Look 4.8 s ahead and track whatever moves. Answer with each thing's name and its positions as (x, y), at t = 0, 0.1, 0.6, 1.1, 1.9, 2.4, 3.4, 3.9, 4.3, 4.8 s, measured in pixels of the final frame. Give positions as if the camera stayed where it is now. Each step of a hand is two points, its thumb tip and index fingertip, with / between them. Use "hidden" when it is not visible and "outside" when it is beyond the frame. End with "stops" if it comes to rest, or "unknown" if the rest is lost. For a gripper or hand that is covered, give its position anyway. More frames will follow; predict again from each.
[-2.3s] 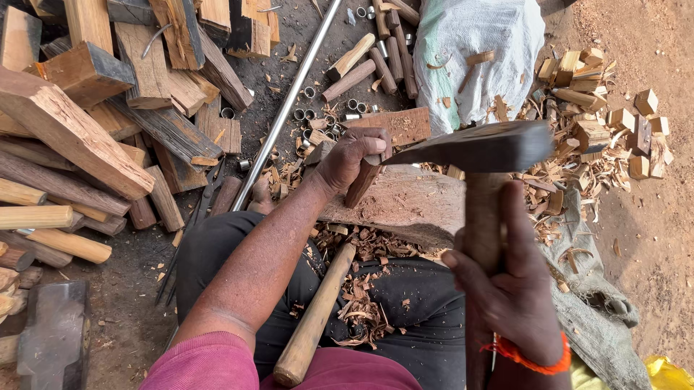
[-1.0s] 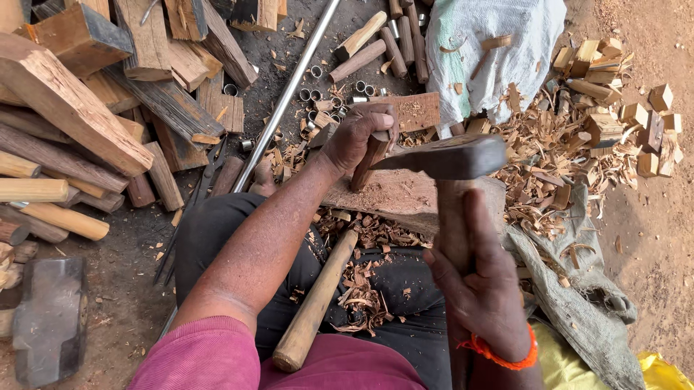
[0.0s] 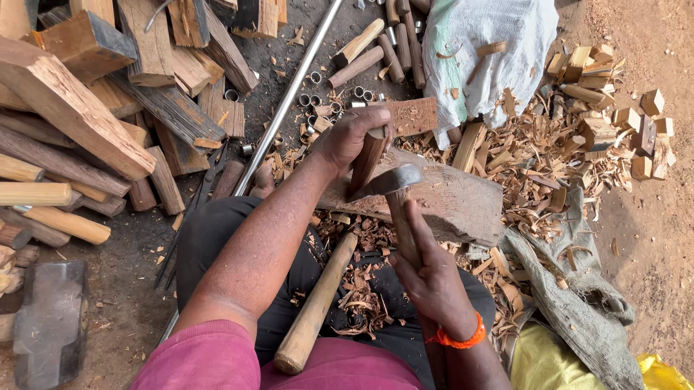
steel adze with wooden handle: (401, 211) (410, 211) (453, 192) (421, 195) (478, 193) (433, 194) (418, 198) (419, 199) (401, 211) (523, 192)
left hand: (385, 114)/(388, 133) (381, 106)/(389, 136) (390, 137)/(390, 153) (387, 131)/(390, 146) (383, 126)/(383, 142) (384, 129)/(384, 142) (380, 120)/(382, 133) (376, 116)/(380, 132) (378, 110)/(382, 132) (386, 136)/(385, 144)
right hand: (395, 262)/(413, 203) (397, 259)/(421, 202) (432, 255)/(469, 179) (416, 257)/(436, 189) (445, 256)/(502, 185) (412, 254)/(448, 184) (407, 253)/(435, 188) (411, 258)/(434, 197) (395, 263)/(412, 204) (475, 257)/(550, 186)

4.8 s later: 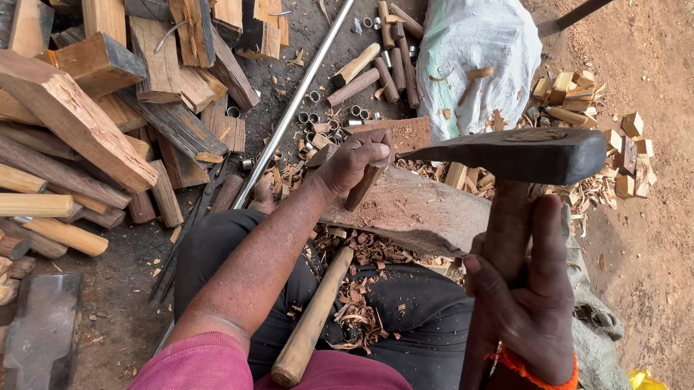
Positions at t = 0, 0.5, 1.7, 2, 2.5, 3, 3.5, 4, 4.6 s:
steel adze with wooden handle: (513, 206) (495, 205) (426, 208) (411, 209) (398, 219) (422, 213) (414, 219) (414, 216) (463, 200)
left hand: (383, 150)/(382, 158) (388, 147)/(388, 154) (382, 145)/(380, 153) (382, 137)/(382, 146) (380, 134)/(381, 141) (379, 124)/(376, 139) (388, 130)/(378, 141) (370, 119)/(379, 145) (388, 142)/(384, 156)
right hand: (468, 267)/(538, 200) (454, 265)/(514, 201) (416, 269)/(447, 205) (413, 256)/(445, 195) (392, 265)/(410, 206) (406, 266)/(433, 206) (405, 277)/(426, 217) (410, 265)/(430, 207) (438, 266)/(482, 195)

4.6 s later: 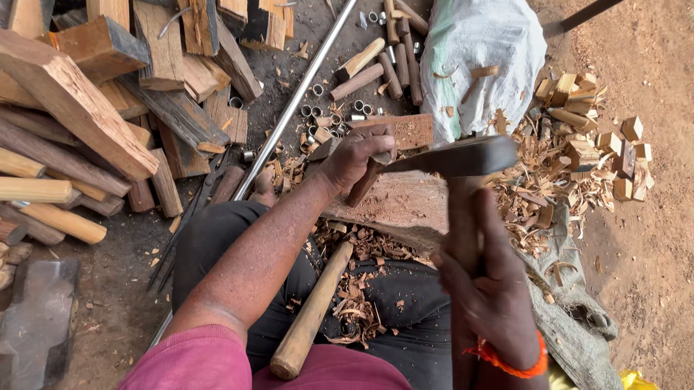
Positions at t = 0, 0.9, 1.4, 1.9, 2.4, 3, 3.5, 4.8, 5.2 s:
steel adze with wooden handle: (464, 199) (467, 203) (488, 206) (490, 206) (443, 222) (398, 232) (409, 236) (443, 209) (459, 204)
left hand: (390, 142)/(386, 156) (387, 139)/(383, 152) (389, 142)/(386, 154) (386, 135)/(382, 149) (386, 132)/(383, 148) (391, 126)/(390, 149) (377, 113)/(388, 139) (388, 146)/(381, 147) (390, 146)/(383, 147)
right hand: (438, 265)/(482, 195) (440, 263)/(489, 198) (451, 268)/(513, 203) (450, 265)/(514, 203) (416, 273)/(457, 209) (389, 277)/(407, 221) (401, 275)/(423, 223) (419, 254)/(463, 190) (435, 257)/(480, 191)

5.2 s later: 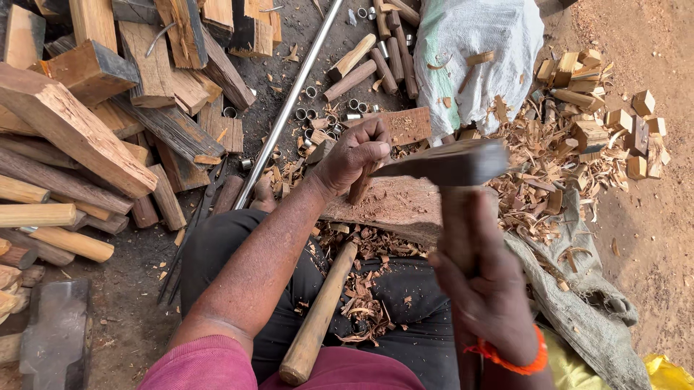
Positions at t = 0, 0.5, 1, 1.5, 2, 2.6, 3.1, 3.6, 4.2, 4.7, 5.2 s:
steel adze with wooden handle: (458, 206) (494, 207) (437, 207) (403, 210) (404, 211) (439, 206) (466, 207) (469, 205) (444, 213) (399, 214) (386, 219)
left hand: (386, 149)/(379, 150) (382, 145)/(382, 159) (383, 141)/(378, 153) (383, 135)/(380, 148) (379, 132)/(377, 146) (377, 129)/(375, 139) (376, 143)/(379, 158) (378, 145)/(379, 161) (378, 138)/(378, 156) (376, 133)/(375, 152) (373, 128)/(372, 147)
right hand: (436, 260)/(478, 191) (455, 266)/(515, 196) (413, 258)/(449, 192) (402, 256)/(422, 193) (404, 261)/(426, 198) (421, 271)/(451, 208) (448, 273)/(485, 204) (445, 262)/(495, 191) (424, 266)/(459, 200) (397, 266)/(409, 207) (386, 268)/(398, 206)

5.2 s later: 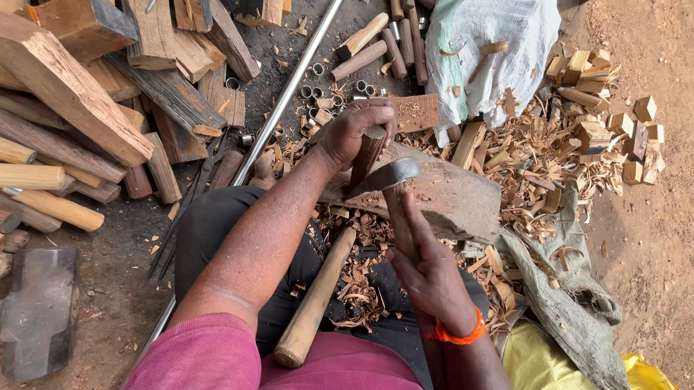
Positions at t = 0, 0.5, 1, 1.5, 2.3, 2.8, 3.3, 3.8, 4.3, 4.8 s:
steel adze with wooden handle: (398, 206) (409, 213) (443, 200) (423, 198) (427, 202) (401, 211) (432, 195) (419, 199) (423, 205) (442, 217)
short dark reddish wooden handle piece: (365, 158) (367, 165) (369, 174) (365, 165) (365, 162) (367, 164) (368, 167) (371, 167) (368, 170) (379, 167)
left hand: (388, 111)/(386, 131) (389, 110)/(382, 137) (391, 132)/(387, 149) (390, 128)/(385, 142) (385, 118)/(382, 135) (387, 120)/(387, 131) (392, 131)/(389, 139) (393, 127)/(392, 136) (393, 131)/(384, 137) (401, 127)/(387, 140)
right hand: (393, 256)/(413, 193) (397, 257)/(421, 200) (431, 253)/(466, 184) (415, 248)/(445, 177) (411, 260)/(444, 194) (396, 259)/(417, 198) (424, 248)/(455, 183) (419, 254)/(435, 189) (410, 255)/(433, 192) (428, 264)/(456, 206)

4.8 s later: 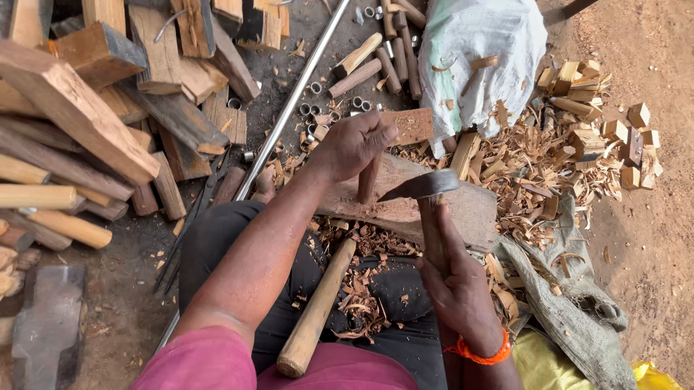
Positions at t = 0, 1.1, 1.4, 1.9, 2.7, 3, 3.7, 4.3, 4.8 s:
steel adze with wooden handle: (432, 217) (433, 224) (433, 223) (452, 207) (444, 194) (403, 192) (464, 197) (408, 196) (399, 203)
short dark reddish wooden handle piece: (370, 172) (385, 133) (376, 150) (365, 152) (364, 148) (365, 153) (361, 156) (363, 155) (362, 162)
left hand: (388, 133)/(376, 147) (385, 124)/(398, 136) (377, 115)/(393, 139) (371, 127)/(370, 142) (370, 118)/(369, 136) (375, 114)/(375, 134) (372, 121)/(369, 143) (377, 130)/(372, 150) (374, 120)/(373, 147)
right hand: (421, 264)/(444, 206) (413, 261)/(447, 212) (410, 266)/(446, 214) (432, 262)/(467, 198) (428, 254)/(458, 193) (395, 242)/(410, 183) (440, 254)/(481, 194) (406, 249)/(419, 191) (397, 253)/(411, 191)

